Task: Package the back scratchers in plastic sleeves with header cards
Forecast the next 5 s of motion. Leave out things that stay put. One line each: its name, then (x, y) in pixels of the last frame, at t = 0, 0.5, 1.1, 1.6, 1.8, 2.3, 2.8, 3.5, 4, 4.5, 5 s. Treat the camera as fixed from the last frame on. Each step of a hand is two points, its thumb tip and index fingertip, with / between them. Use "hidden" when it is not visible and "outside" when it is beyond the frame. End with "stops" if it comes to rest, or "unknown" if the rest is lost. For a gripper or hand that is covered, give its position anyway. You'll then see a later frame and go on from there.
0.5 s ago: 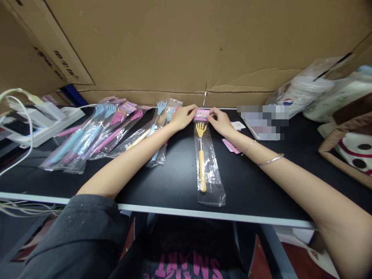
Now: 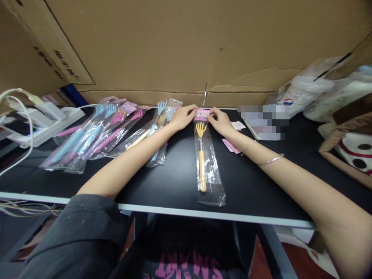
left hand: (196, 110)/(200, 112) (196, 110)/(199, 113) (195, 111)/(197, 111) (195, 111)/(197, 111) (195, 111)/(197, 111) (195, 115)/(196, 112) stops

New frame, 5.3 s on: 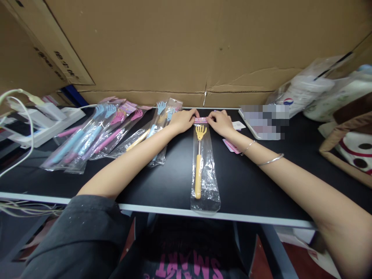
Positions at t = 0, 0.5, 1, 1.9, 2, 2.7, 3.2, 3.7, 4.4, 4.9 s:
yellow back scratcher in sleeve with pink header: (201, 163) (200, 163) (201, 163) (201, 163) (201, 163) (201, 163) (201, 163) (201, 164) (202, 165) (121, 140)
left hand: (193, 117)/(197, 117) (193, 117)/(196, 117) (193, 117)/(196, 117) (193, 117)/(197, 117) (193, 117)/(197, 117) (194, 116)/(196, 116) (199, 131)/(200, 127) (191, 152)/(201, 151) (199, 154)/(202, 159) (136, 126)/(142, 128)
right hand: (206, 118)/(208, 123) (207, 118)/(208, 123) (207, 119)/(208, 123) (207, 119)/(208, 123) (207, 119)/(208, 123) (207, 119)/(207, 123) (207, 119)/(207, 123) (208, 115)/(207, 122) (215, 117)/(209, 115) (214, 118)/(208, 118)

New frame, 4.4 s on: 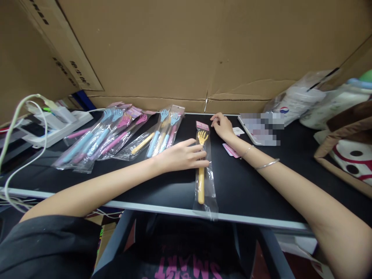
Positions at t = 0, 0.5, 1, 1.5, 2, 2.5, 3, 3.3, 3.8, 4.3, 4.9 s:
yellow back scratcher in sleeve with pink header: (202, 167) (134, 142) (113, 136) (124, 142) stops
blue back scratcher in clear sleeve: (167, 137) (167, 137) (167, 137) (167, 137) (167, 141) (176, 146) (189, 146) (188, 145) (195, 143) (202, 154) (201, 156)
yellow back scratcher in clear sleeve: (162, 137) (162, 137) (162, 137) (162, 137) (160, 145) (169, 148) (180, 143) (179, 143) (178, 145) (166, 147) (164, 151)
pink back scratcher in clear sleeve: (172, 137) (172, 137) (172, 137) (172, 137) (172, 142) (181, 140) (187, 154) (187, 154) (187, 141) (177, 143) (187, 116)
blue back scratcher in clear sleeve: (156, 137) (156, 137) (156, 137) (156, 137) (153, 146) (162, 124) (159, 135) stops
left hand: (200, 158)/(202, 163) (143, 130)/(147, 132) (111, 128)/(116, 131) (138, 125)/(142, 126) (176, 132)/(173, 125) (188, 141)/(188, 130) (202, 143)/(205, 132) (203, 144)/(203, 131) (192, 132)/(195, 126) (184, 138)/(187, 133) (209, 132)/(203, 124)
right hand: (215, 123)/(210, 120) (214, 124)/(208, 124) (213, 124)/(208, 125) (213, 123)/(206, 126) (212, 124)/(206, 126) (213, 124)/(207, 126) (217, 118)/(209, 121) (208, 115)/(209, 119) (213, 116)/(214, 115) (211, 120)/(211, 118) (209, 125)/(209, 117)

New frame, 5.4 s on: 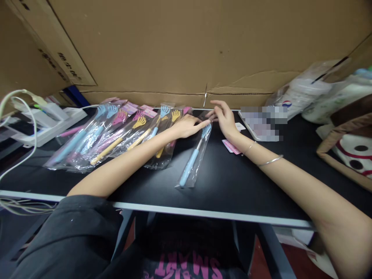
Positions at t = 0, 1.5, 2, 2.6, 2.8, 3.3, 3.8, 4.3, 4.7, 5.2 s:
blue back scratcher in clear sleeve: (196, 151) (194, 149) (203, 155) (200, 158) stops
white header card: hidden hidden hidden hidden hidden (217, 115) (210, 118) (215, 115) (217, 108) (204, 110)
left hand: (211, 120)/(201, 129) (204, 115)/(205, 112) (206, 120)/(203, 113) (197, 118)/(200, 103) (194, 116)/(198, 107) (195, 114)/(198, 113) (196, 113)/(199, 114) (194, 112)/(197, 113) (193, 112)/(195, 113) (193, 112)/(195, 110)
right hand: (212, 105)/(208, 103) (207, 111)/(212, 106) (206, 113)/(210, 106) (204, 117)/(206, 108) (202, 119)/(204, 111) (220, 115)/(219, 114) (214, 118)/(215, 118) (218, 117)/(214, 109) (217, 105)/(218, 104) (204, 105)/(204, 106)

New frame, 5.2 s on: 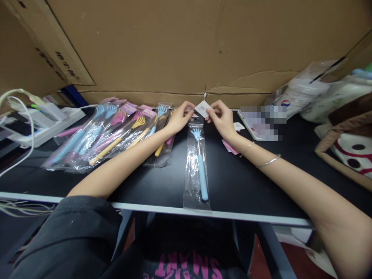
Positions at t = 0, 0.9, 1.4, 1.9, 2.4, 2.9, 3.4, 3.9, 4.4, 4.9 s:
white header card: (203, 109) (204, 110) (203, 113) (202, 114) (202, 111) (201, 113) (201, 114) (200, 115) (199, 118) (198, 119)
left hand: (192, 112)/(194, 110) (197, 115)/(202, 109) (194, 119)/(203, 112) (198, 115)/(201, 111) (196, 114)/(198, 110) (195, 115)/(199, 110) (194, 118)/(199, 108) (194, 117)/(197, 110) (193, 115)/(198, 108) (192, 113)/(198, 108)
right hand: (204, 105)/(203, 105) (213, 106)/(207, 107) (211, 107)/(206, 110) (208, 110)/(206, 111) (203, 112)/(204, 112) (203, 115)/(203, 113) (206, 113)/(207, 109) (203, 118)/(202, 111) (203, 119)/(202, 114) (201, 118)/(198, 116)

